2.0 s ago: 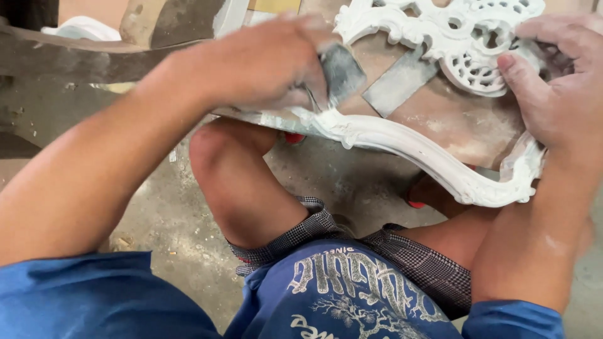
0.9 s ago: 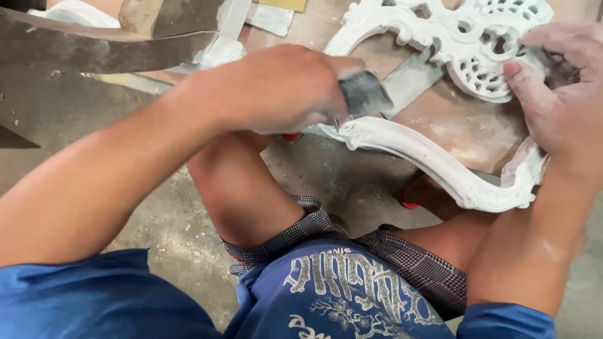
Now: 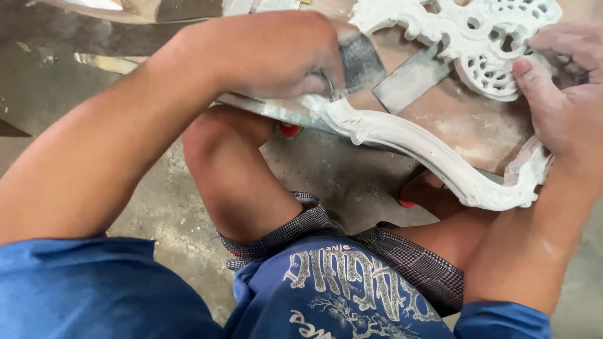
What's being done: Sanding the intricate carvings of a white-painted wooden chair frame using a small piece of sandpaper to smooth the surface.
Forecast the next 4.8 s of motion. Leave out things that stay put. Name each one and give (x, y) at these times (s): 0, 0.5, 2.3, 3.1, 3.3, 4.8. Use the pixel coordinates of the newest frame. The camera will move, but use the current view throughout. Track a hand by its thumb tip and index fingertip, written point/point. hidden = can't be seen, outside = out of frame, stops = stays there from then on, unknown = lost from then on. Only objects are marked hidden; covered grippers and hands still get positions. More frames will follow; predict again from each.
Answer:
folded dark grey sandpaper: (361, 62) (362, 63) (353, 42) (500, 30) (532, 42) (317, 80)
left hand: (303, 104)/(296, 88) (309, 101)/(297, 89) (315, 98)/(320, 86) (288, 94)/(318, 73) (280, 62)/(286, 45) (248, 71)/(262, 39)
right hand: (556, 71)/(562, 65) (555, 79)/(577, 72) (592, 97)/(594, 82) (560, 98)/outside (295, 72)/(296, 27) (261, 54)/(268, 51)

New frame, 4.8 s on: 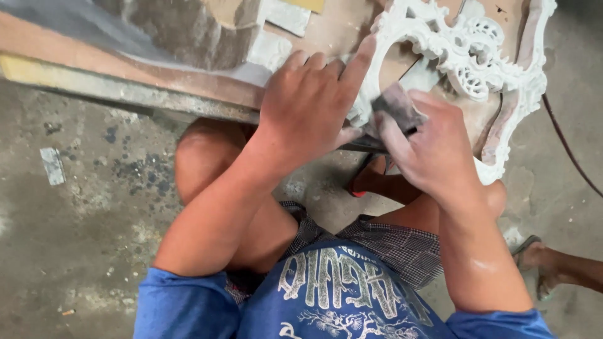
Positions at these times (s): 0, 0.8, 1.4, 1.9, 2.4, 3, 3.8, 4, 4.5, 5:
folded dark grey sandpaper: (399, 108) (412, 24) (404, 40) (400, 70) (400, 74) (461, 113) (443, 138) (447, 123) (414, 104) (408, 110)
left hand: (328, 101)/(333, 71) (323, 103)/(322, 73) (326, 107)/(318, 85) (334, 105)/(330, 103) (328, 103)/(330, 73) (390, 94)/(402, 64) (382, 90)/(391, 58) (376, 87)/(378, 51) (378, 96)/(376, 59) (380, 92)/(379, 60)
right hand: (339, 85)/(339, 82) (330, 90)/(332, 90) (323, 107)/(324, 113) (330, 108)/(333, 121) (345, 103)/(345, 107) (403, 93)/(403, 96) (396, 74)/(401, 90) (401, 72)/(388, 83) (392, 89)/(389, 71) (391, 82)/(384, 81)

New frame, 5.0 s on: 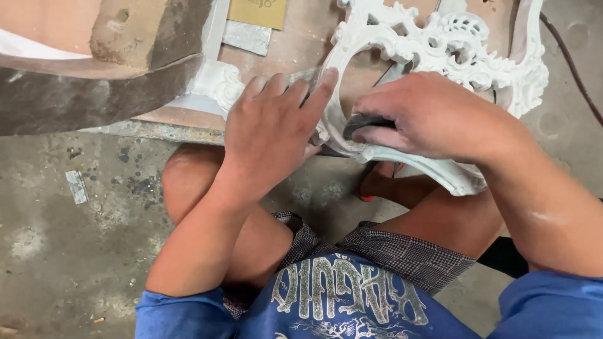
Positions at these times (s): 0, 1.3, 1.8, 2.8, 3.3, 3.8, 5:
folded dark grey sandpaper: (367, 124) (381, 120) (372, 118) (392, 125) (376, 147) (417, 139) (439, 134)
left hand: (335, 108)/(330, 76) (323, 115)/(318, 74) (309, 131)/(305, 77) (336, 150)/(341, 130) (311, 74)/(330, 69) (286, 100)/(296, 91) (250, 119)/(249, 90)
right hand: (346, 97)/(341, 96) (354, 107)/(344, 61) (362, 100)/(348, 68) (401, 173)/(397, 149) (345, 121)/(362, 118) (476, 136)/(492, 115) (513, 175)/(544, 150)

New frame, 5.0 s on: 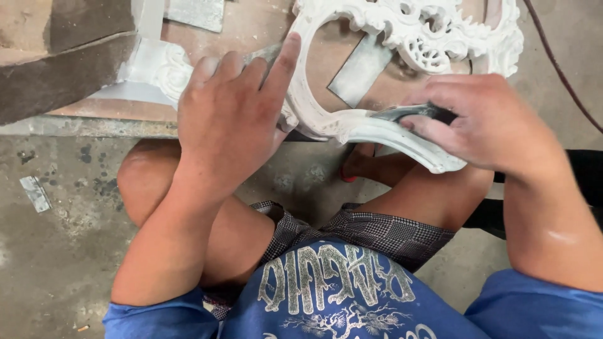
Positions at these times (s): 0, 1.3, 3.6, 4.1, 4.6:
folded dark grey sandpaper: (413, 113) (391, 124) (397, 119) (414, 102) (411, 129)
left hand: (217, 110)/(213, 78) (304, 100)/(268, 53) (288, 107)/(259, 53) (271, 150)/(254, 116) (330, 71)/(328, 62)
right hand: (484, 150)/(512, 123) (402, 140)/(421, 136) (309, 56)/(321, 25) (347, 48)/(364, 25) (419, 116)/(426, 105)

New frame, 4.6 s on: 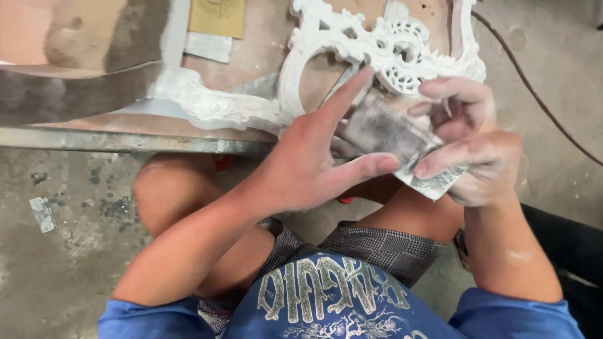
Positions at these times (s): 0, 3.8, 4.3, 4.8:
folded dark grey sandpaper: (400, 141) (385, 127) (363, 129) (368, 121)
right hand: (406, 128)/(412, 118) (406, 147)/(405, 150) (407, 152)/(414, 154) (403, 145)/(411, 146)

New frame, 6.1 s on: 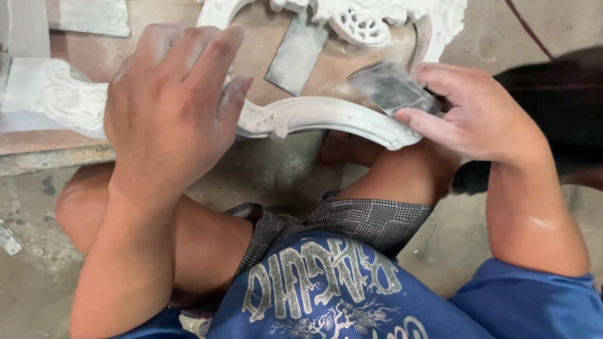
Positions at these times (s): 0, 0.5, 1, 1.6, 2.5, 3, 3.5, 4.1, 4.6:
folded dark grey sandpaper: (391, 89) (374, 89) (360, 95) (362, 101) (378, 104) (392, 94) (405, 73) (364, 72) (342, 87)
left hand: (182, 93)/(175, 74) (148, 115)/(162, 83) (174, 70)/(150, 39) (162, 159)/(133, 74) (162, 70)/(156, 48) (193, 53)/(209, 15) (155, 148)/(146, 42) (178, 79)/(180, 31) (252, 93)/(211, 49)
right hand: (434, 110)/(447, 111) (406, 119)/(417, 122) (399, 114)/(386, 98) (421, 12)/(434, 28) (416, 113)/(457, 82) (415, 124)/(436, 112) (411, 123)/(420, 98) (400, 96)/(402, 102) (390, 94)/(394, 98)

